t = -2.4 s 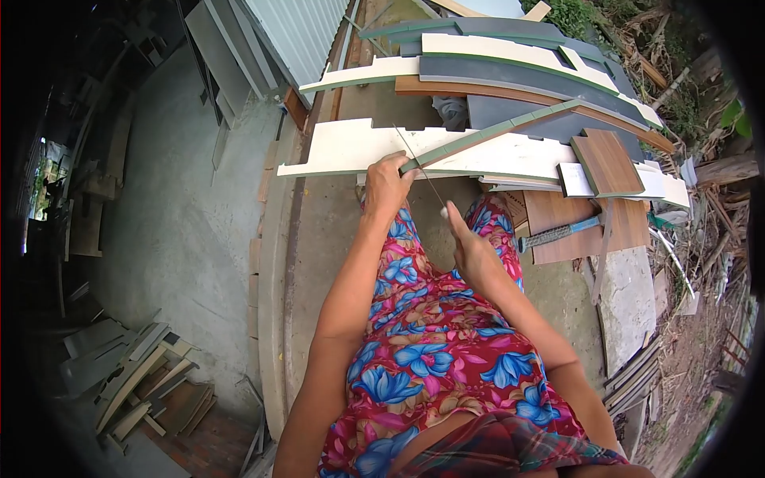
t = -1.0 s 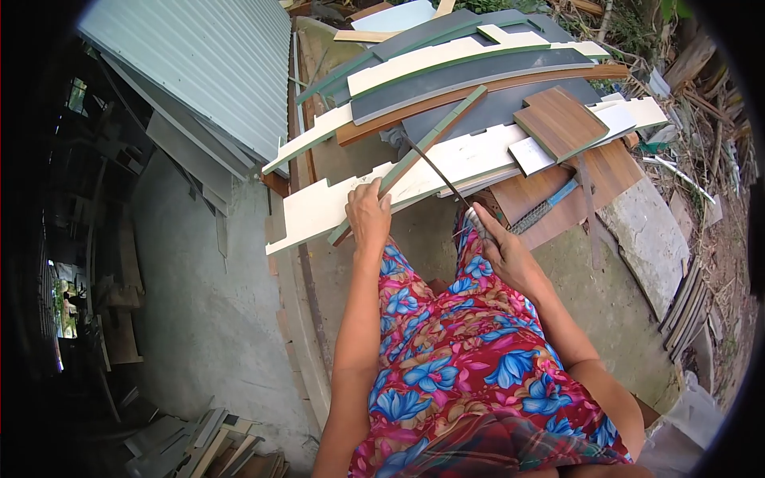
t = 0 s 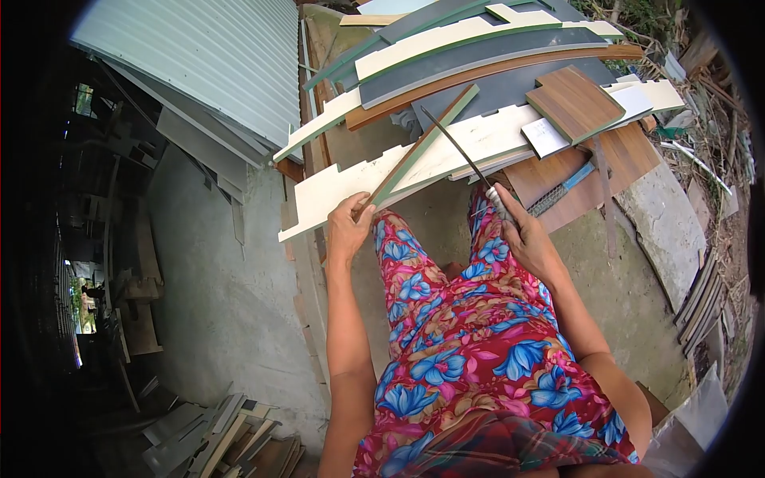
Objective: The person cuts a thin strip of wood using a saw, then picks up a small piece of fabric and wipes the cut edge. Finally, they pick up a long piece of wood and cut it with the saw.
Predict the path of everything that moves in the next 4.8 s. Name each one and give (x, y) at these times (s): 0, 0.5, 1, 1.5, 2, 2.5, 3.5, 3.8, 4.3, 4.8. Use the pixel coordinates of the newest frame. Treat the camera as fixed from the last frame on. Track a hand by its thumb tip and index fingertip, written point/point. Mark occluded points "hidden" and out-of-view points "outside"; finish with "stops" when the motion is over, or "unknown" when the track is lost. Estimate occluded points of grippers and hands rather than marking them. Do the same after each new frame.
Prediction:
thin green-edged wood strip: (417, 149) (413, 150) (401, 160) (402, 162) (405, 159) (403, 162) (394, 175) stops
narrow hand saw with white-wrapped handle: (473, 166) (472, 174) (472, 172) (467, 173) (451, 166) (450, 169) (413, 132) (449, 170) (447, 165) (427, 143)
left hand: (372, 208)/(367, 197) (377, 206)/(377, 199) (370, 204)/(359, 188) (403, 170)/(389, 154) (423, 152)/(416, 144) stops
right hand: (508, 223)/(501, 183) (504, 228)/(496, 188) (505, 228)/(499, 188) (498, 221)/(491, 185) (479, 204)/(467, 171) (479, 210)/(466, 175) (443, 160)/(431, 136) (480, 207)/(470, 179) (479, 205)/(470, 177) (457, 177)/(447, 151)

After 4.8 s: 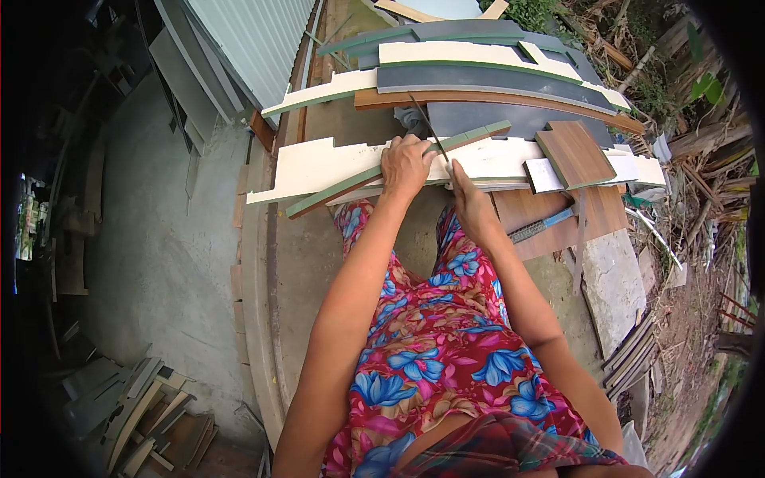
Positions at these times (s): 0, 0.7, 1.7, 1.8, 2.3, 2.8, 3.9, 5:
narrow hand saw with white-wrapped handle: (440, 146) (467, 174) (431, 133) (430, 131) (463, 192) (436, 138) (461, 194) (431, 133)
right hand: (459, 187)/(456, 159) (486, 235)/(486, 196) (453, 171)/(447, 144) (451, 169)/(445, 144) (487, 253)/(483, 215) (457, 187)/(453, 156) (479, 250)/(479, 215) (451, 169)/(445, 142)

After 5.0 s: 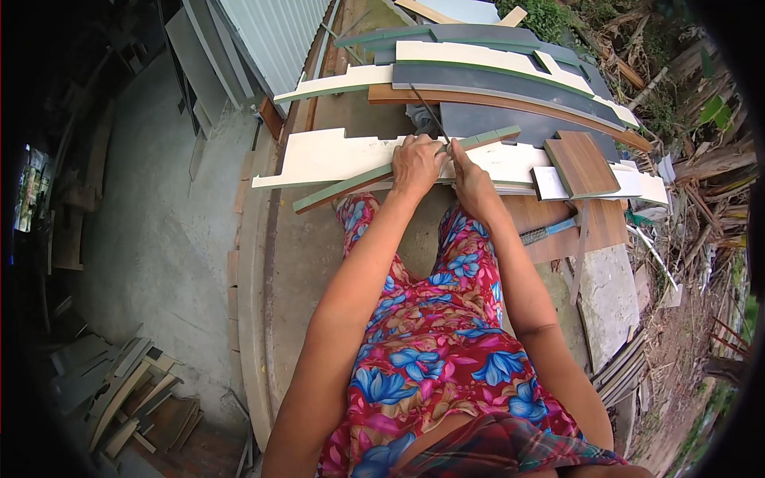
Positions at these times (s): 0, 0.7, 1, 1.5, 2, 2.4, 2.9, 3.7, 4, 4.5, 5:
thin green-edged wood strip: (406, 165) (406, 164) (407, 165) (413, 158) (416, 152) (426, 150) stops
narrow hand saw with white-wrapped handle: (443, 131) (443, 130) (465, 187) (494, 185) (451, 180) (428, 201) (400, 238) (405, 235) stops
left hand: (442, 156)/(439, 146) (443, 156)/(439, 146) (444, 156)/(439, 149) (417, 168)/(407, 141) (386, 176)/(380, 167) (396, 178)/(383, 162) (363, 225)/(359, 230) stops
right hand: (460, 169)/(457, 142) (460, 169)/(456, 140) (483, 244)/(482, 208) (509, 253)/(514, 213) (473, 240)/(474, 203) (438, 248)/(443, 217) (415, 255)/(423, 252) stops

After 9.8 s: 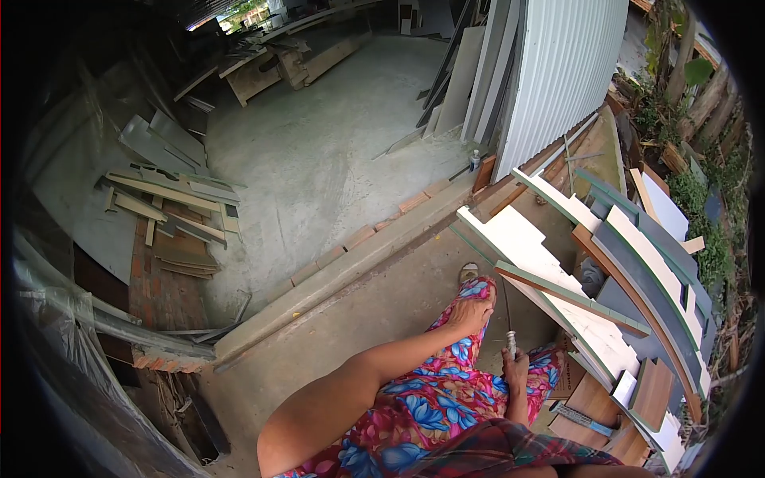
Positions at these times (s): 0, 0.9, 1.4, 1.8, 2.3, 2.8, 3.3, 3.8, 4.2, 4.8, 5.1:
narrow hand saw with white-wrapped handle: (510, 330) (512, 330) (511, 329) (510, 331) (511, 331) (511, 333) (512, 333) (510, 332) (508, 334) (509, 383) (566, 360)
left hand: (491, 312)/(485, 310) (479, 316)/(478, 312) (306, 80)/(249, 72) (314, 169)/(268, 189) (352, 168)/(309, 183) (454, 190)/(449, 127) (511, 336)/(534, 300) (523, 305)/(543, 267) (526, 302)/(542, 279) (533, 285)/(534, 275) (534, 286)/(536, 275)
right hand: (503, 350)/(505, 355) (505, 350)/(505, 355) (505, 349)/(506, 354) (503, 349)/(504, 356) (504, 349)/(506, 354) (505, 350)/(506, 357) (504, 350)/(505, 357) (503, 350)/(505, 356) (502, 352)/(506, 359) (513, 409)/(518, 403) (553, 415)/(555, 405)

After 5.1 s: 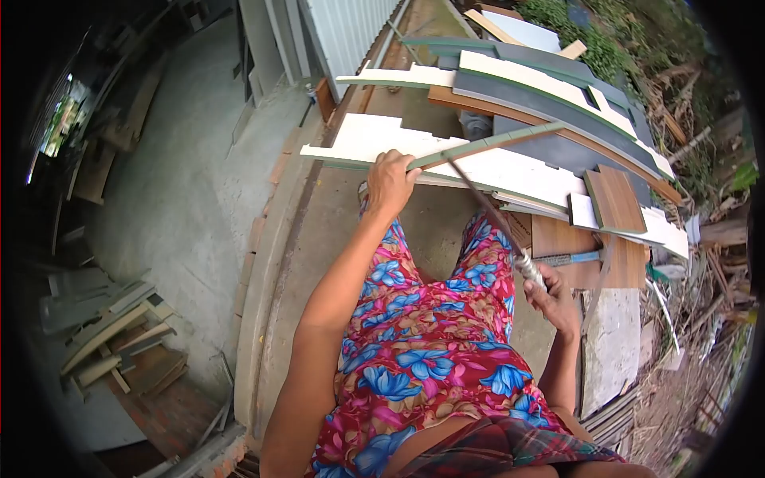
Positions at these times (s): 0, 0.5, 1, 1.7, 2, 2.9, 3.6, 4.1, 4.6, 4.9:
thin green-edged wood strip: (472, 147) (492, 144) (499, 141) stops
narrow hand saw with white-wrapped handle: (500, 223) (518, 195) (515, 187) (467, 182) (470, 189) (475, 201) (476, 203) (448, 147) (448, 151) (465, 187)
left hand: (418, 172)/(412, 161) (447, 171)/(440, 158) (455, 168)/(450, 152) (451, 169)/(444, 157) stops
right hand: (524, 284)/(520, 272) (522, 259)/(519, 250) (520, 242)/(521, 220) (487, 236)/(486, 203) (487, 245)/(487, 210) (493, 266)/(491, 230) (493, 263)/(492, 229) (471, 200)/(465, 168) (474, 196)/(466, 163) (483, 242)/(480, 209)

